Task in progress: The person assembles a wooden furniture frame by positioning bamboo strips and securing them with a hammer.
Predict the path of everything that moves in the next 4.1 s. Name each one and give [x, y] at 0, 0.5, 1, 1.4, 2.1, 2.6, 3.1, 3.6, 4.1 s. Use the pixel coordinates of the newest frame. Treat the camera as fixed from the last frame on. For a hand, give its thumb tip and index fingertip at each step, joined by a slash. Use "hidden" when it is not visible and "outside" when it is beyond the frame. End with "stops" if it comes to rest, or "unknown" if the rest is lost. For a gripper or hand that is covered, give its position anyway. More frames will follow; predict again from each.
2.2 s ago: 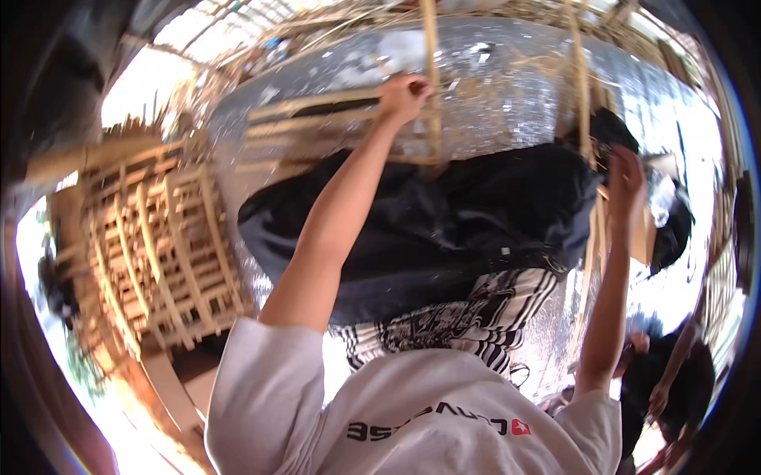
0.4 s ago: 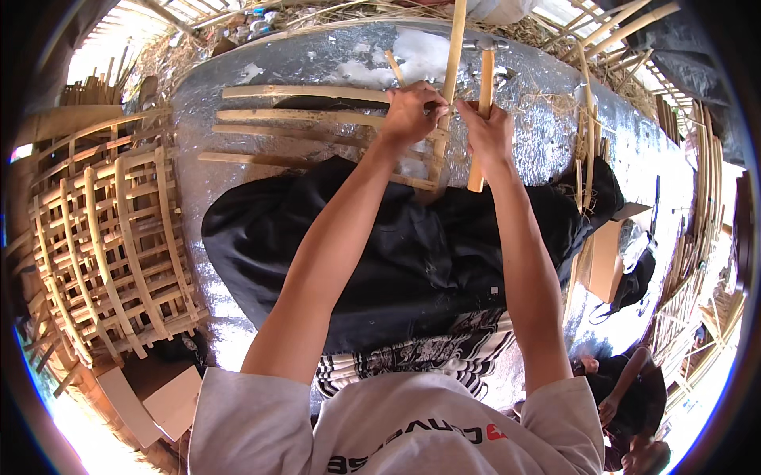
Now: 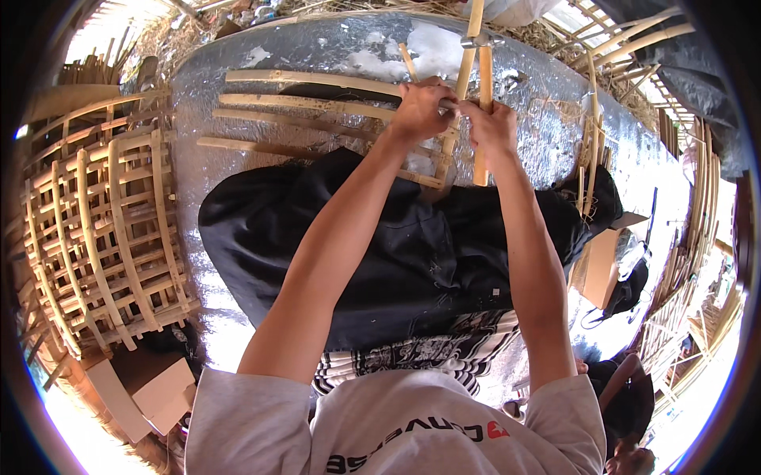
wooden-handled hammer: [484, 102] [491, 105] [491, 104] [503, 122] [514, 132] [491, 151] [501, 156] [497, 140] [501, 131]
left hand: [451, 110]/[455, 101] [451, 116]/[458, 102] [460, 113]/[462, 103] [467, 105]/[461, 103] [461, 105]/[456, 104] [462, 108]/[459, 107] [451, 107]/[454, 97] [452, 106]/[455, 99] [445, 101]/[445, 93]
right hand: [460, 102]/[466, 113] [470, 105]/[474, 114] [469, 104]/[474, 115] [492, 121]/[493, 142] [499, 156]/[505, 165] [487, 165]/[495, 171] [492, 171]/[498, 182] [490, 155]/[496, 165] [494, 152]/[501, 160]

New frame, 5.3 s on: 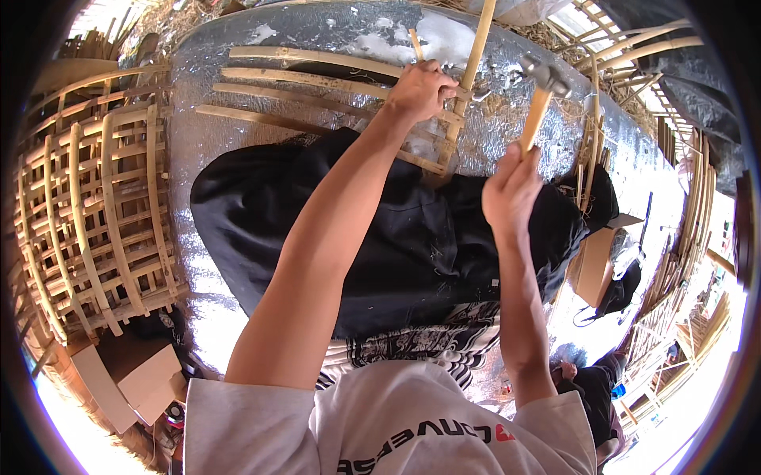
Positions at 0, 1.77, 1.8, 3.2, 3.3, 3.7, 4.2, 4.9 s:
wooden-handled hammer: [533, 125] [527, 129] [530, 132] [508, 150] [499, 149] [491, 148] [488, 134] [480, 133]
left hand: [452, 92]/[455, 83] [453, 90]/[454, 82] [451, 90]/[453, 82] [443, 93]/[449, 83] [441, 97]/[446, 85] [430, 93]/[438, 80] [435, 96]/[440, 84] [439, 91]/[443, 84]
right hand: [507, 146]/[511, 155] [502, 140]/[504, 147] [501, 141]/[503, 148] [500, 153]/[500, 169] [494, 152]/[496, 167] [486, 148]/[488, 161] [477, 143]/[484, 152] [479, 145]/[487, 154]

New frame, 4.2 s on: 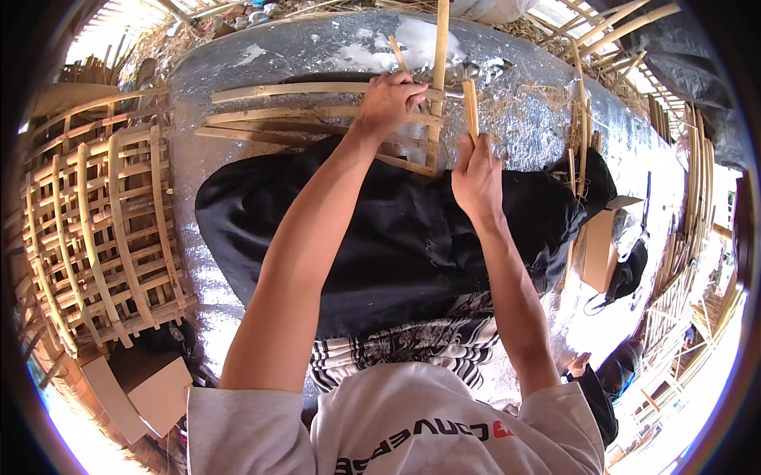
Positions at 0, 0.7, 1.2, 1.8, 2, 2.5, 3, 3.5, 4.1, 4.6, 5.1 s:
wooden-handled hammer: [473, 128] [467, 129] [463, 132] [478, 123] [470, 132] [580, 170] hidden hidden hidden hidden hidden
left hand: [422, 98]/[425, 86] [425, 93]/[428, 86] [426, 94]/[430, 83] [426, 92]/[429, 80] [422, 96]/[425, 85] [395, 105]/[386, 96] [368, 139]/[355, 134] [364, 150]/[350, 148] [360, 162]/[346, 147] [349, 176]/[344, 170] [352, 195]/[358, 179]
right hand: [464, 138]/[472, 146] [466, 140]/[476, 149] [458, 138]/[470, 146] [467, 129]/[478, 136] [461, 137]/[474, 144] [573, 177]/[575, 182] [568, 167]/[574, 165] [427, 148]/[432, 148] [410, 159]/[441, 158] [404, 174]/[418, 176] [399, 188]/[408, 176]

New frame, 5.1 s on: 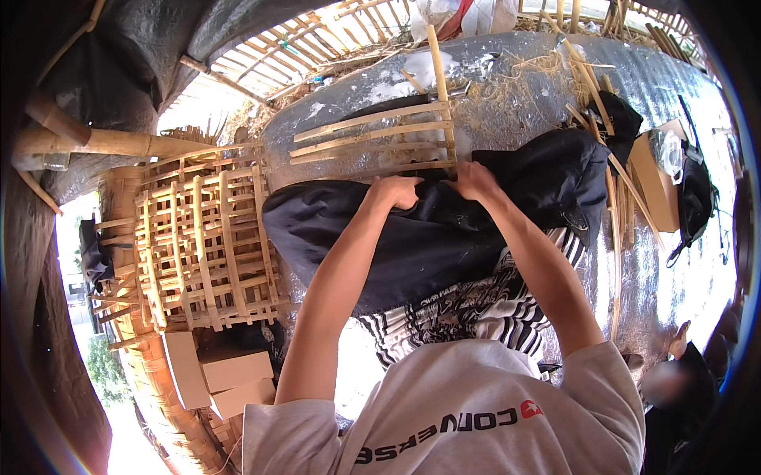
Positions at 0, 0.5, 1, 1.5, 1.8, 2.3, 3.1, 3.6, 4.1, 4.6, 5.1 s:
left hand: [408, 197]/[414, 187] [420, 191]/[420, 182] [418, 139]/[412, 128] [426, 137]/[419, 127] [415, 139]/[403, 122] [406, 157]/[404, 146] [440, 152]/[427, 124] [444, 151]/[430, 124] [444, 152]/[432, 125] stops
right hand: [447, 185]/[455, 175] [447, 195]/[446, 196] [455, 161]/[461, 151] [453, 165]/[462, 160] [450, 165]/[463, 162] [450, 164]/[460, 161] [679, 153]/[678, 149] [672, 161]/[673, 162] [678, 166]/[681, 176] [619, 93]/[618, 98] [575, 76]/[582, 81]

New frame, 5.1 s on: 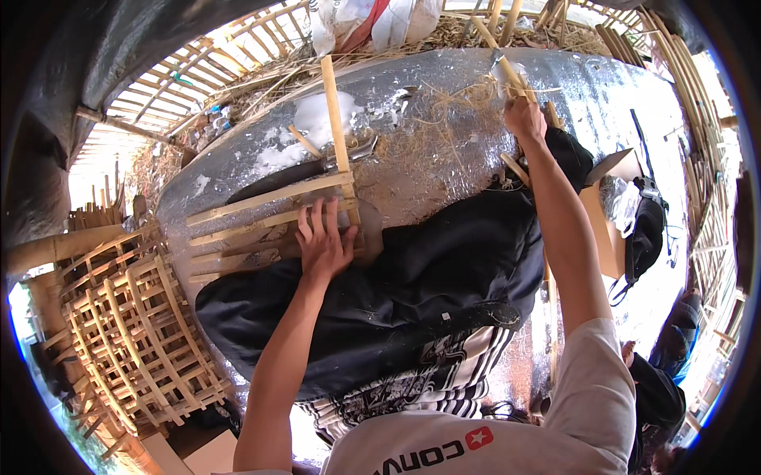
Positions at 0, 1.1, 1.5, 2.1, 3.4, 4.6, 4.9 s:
long bamboo strip: [523, 101] [595, 126] [610, 124] [600, 55] [230, 211] [260, 178] [258, 181]
left hand: [352, 230]/[334, 201] [363, 223]/[345, 195] [359, 223]/[339, 195] [340, 213]/[316, 184] [238, 193]/[241, 190] [327, 162]/[323, 151] [325, 162]/[321, 153]
right hand: [509, 102]/[516, 105] [598, 74]/[597, 91] [671, 75]/[666, 83] unknown

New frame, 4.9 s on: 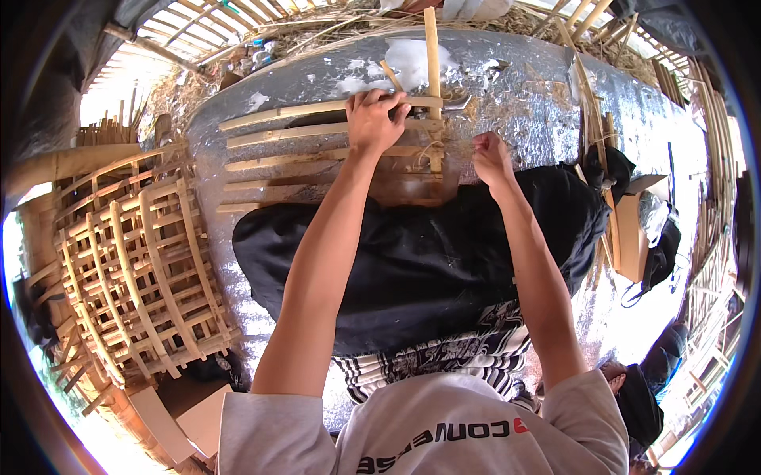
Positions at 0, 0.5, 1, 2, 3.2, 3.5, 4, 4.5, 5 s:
left hand: [406, 105]/[404, 96] [409, 102]/[407, 96] [414, 104]/[419, 97] [418, 104]/[425, 99] [429, 108]/[432, 98] [429, 110]/[432, 98] [427, 108]/[432, 98] [428, 106]/[432, 96] [434, 105]/[435, 100]
right hand: [473, 150]/[477, 143] [502, 169]/[497, 159] [474, 152]/[475, 142] [505, 149]/[501, 138] [459, 106]/[451, 101] [454, 99]/[451, 96] [448, 99]/[450, 99] [448, 100]/[448, 99] [455, 108]/[444, 96]

